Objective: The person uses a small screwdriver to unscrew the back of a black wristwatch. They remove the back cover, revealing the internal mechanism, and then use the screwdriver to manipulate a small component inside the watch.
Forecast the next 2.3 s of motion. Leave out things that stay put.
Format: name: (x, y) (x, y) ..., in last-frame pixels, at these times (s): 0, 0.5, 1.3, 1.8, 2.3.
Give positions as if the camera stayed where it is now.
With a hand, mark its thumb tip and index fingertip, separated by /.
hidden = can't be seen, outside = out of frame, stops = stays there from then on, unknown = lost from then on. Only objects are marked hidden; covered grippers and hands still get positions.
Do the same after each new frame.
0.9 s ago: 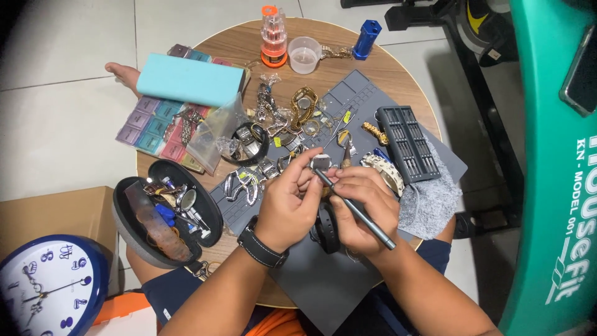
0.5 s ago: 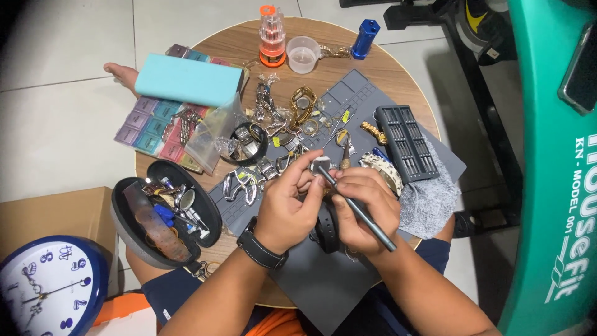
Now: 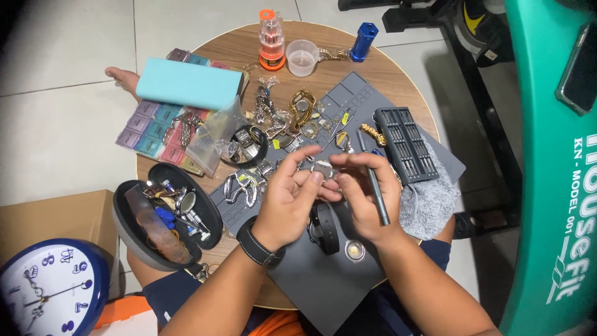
dark gray precision screwdriver: (374, 182) (390, 181) (390, 190) stops
small round watch module: (323, 169) (333, 172) (334, 175) stops
left hand: (316, 176)/(319, 149) (319, 178)/(323, 167) (321, 178)/(325, 171) stops
right hand: (344, 174)/(351, 160) (354, 172)/(373, 155) (350, 178)/(372, 167) (349, 180)/(371, 172) (350, 179)/(371, 174)

